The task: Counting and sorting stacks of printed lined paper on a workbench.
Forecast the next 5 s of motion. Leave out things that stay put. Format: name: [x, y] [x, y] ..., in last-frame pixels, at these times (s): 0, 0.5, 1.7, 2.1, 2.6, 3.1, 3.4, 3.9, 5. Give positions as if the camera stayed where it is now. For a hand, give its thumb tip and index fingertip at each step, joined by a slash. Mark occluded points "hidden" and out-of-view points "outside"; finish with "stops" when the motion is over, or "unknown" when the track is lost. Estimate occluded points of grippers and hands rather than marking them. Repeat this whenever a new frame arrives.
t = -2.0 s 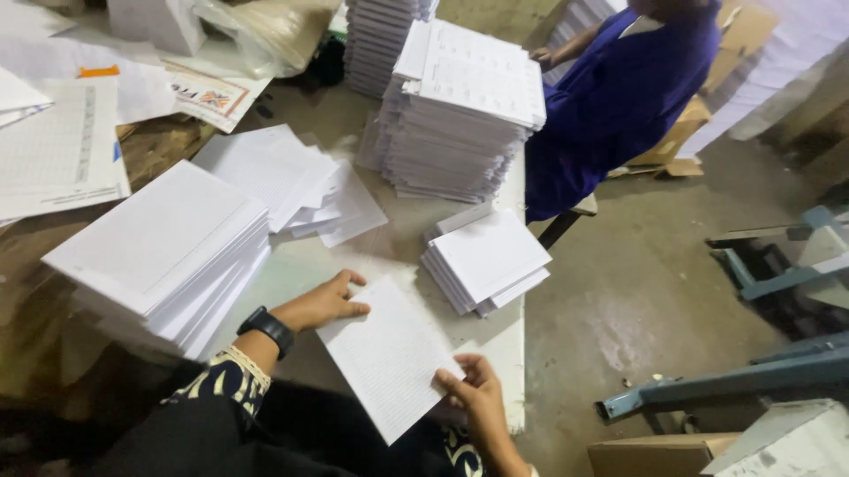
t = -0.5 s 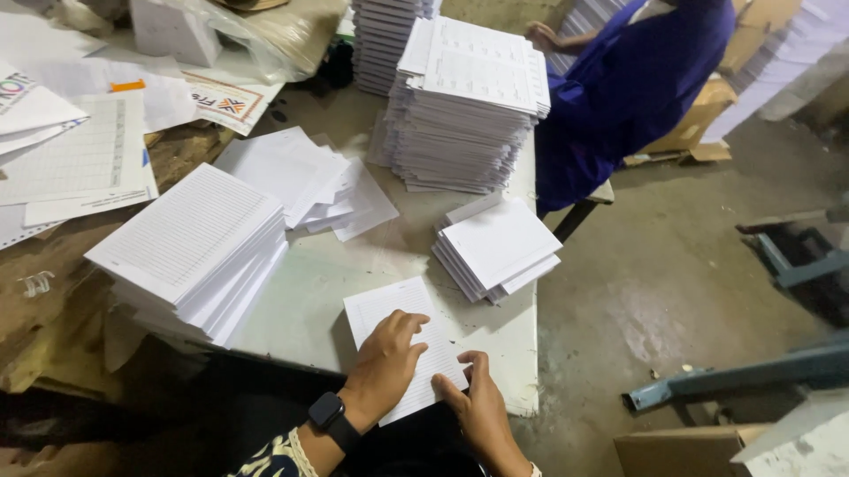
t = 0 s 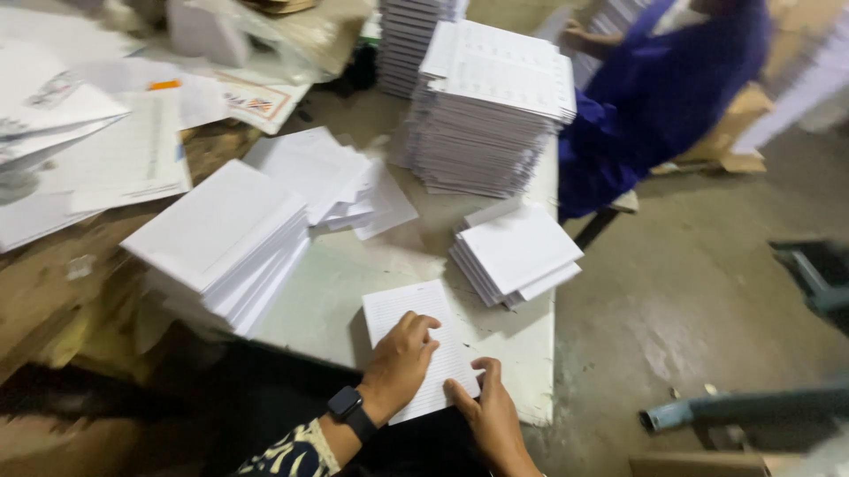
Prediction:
left hand: [431, 343]/[438, 329] [432, 342]/[435, 330] [432, 344]/[435, 332] [431, 343]/[433, 331] [430, 343]/[425, 339] [414, 343]/[417, 333] [425, 340]/[421, 334] stops
right hand: [452, 382]/[472, 370] [449, 376]/[472, 375] [465, 382]/[473, 383] [463, 379]/[476, 391] [463, 380]/[476, 391] [464, 377]/[478, 393] [462, 377]/[477, 390] [463, 383]/[478, 399] [460, 373]/[478, 402]

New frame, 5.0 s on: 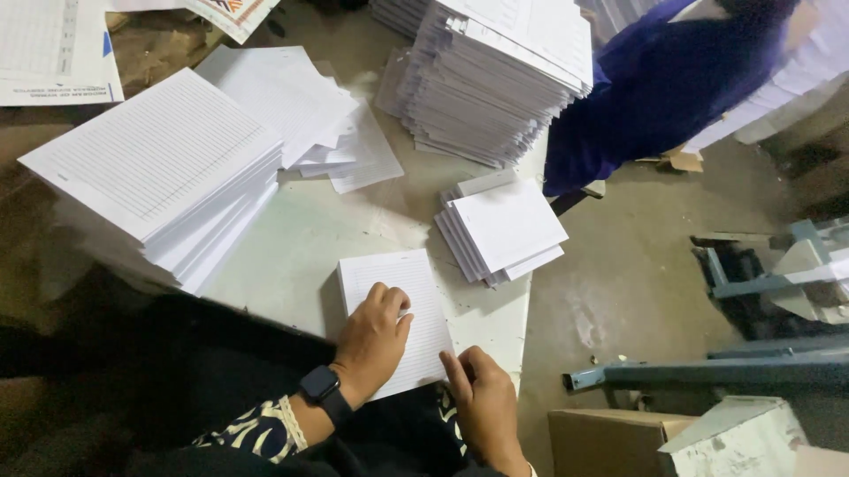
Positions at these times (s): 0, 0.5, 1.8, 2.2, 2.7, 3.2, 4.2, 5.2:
left hand: [409, 315]/[406, 308] [402, 321]/[413, 313] [383, 327]/[400, 310] [396, 325]/[412, 314] [399, 322]/[408, 323] [390, 329]/[408, 317] [396, 321]/[407, 311] [387, 318]/[404, 321]
right hand: [446, 354]/[461, 383] [427, 287]/[433, 263] [403, 299]/[399, 307] [412, 263]/[437, 234] [431, 305]/[424, 259] [453, 347]/[453, 314] [423, 418]/[423, 355] [439, 372]/[452, 371]

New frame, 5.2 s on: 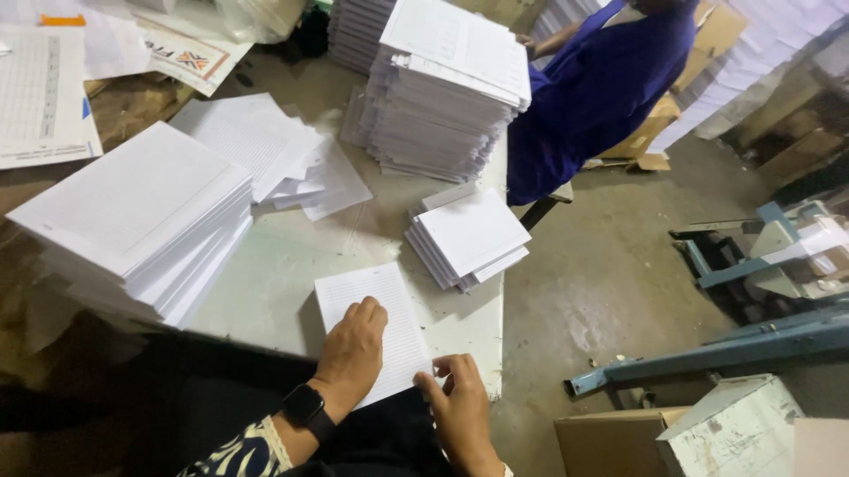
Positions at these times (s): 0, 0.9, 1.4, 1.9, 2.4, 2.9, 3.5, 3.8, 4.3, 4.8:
left hand: [365, 329]/[382, 330] [392, 321]/[386, 320] [393, 320]/[384, 318] [385, 315]/[382, 314] [387, 317]/[382, 315] [386, 317]/[382, 315] [376, 309]/[378, 311] [375, 309]/[377, 308] [381, 318]/[377, 309] [377, 312]/[375, 301]
right hand: [419, 375]/[433, 373] [419, 376]/[436, 380] [428, 361]/[443, 387] [427, 362]/[441, 382] [431, 369]/[431, 366] [428, 365]/[433, 377] [415, 365]/[434, 382] stops

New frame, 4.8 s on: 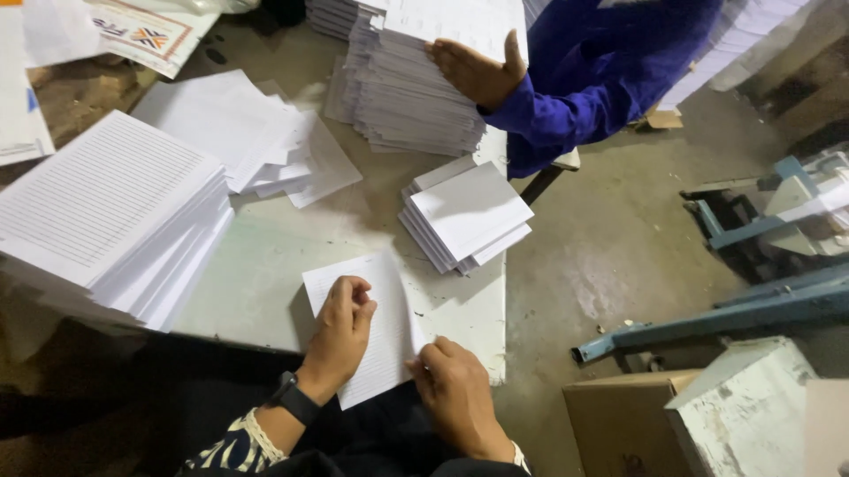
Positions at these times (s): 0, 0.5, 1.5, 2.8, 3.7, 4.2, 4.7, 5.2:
left hand: [370, 304]/[367, 293] [367, 300]/[363, 286] [368, 299]/[364, 287] [372, 294]/[362, 282] [391, 312]/[356, 285] [389, 309]/[356, 280] [383, 310]/[333, 246] [392, 308]/[363, 293]
right hand: [412, 361]/[432, 377] [405, 369]/[429, 381] [400, 362]/[423, 372] [399, 376]/[420, 382] [404, 375]/[424, 381] stops

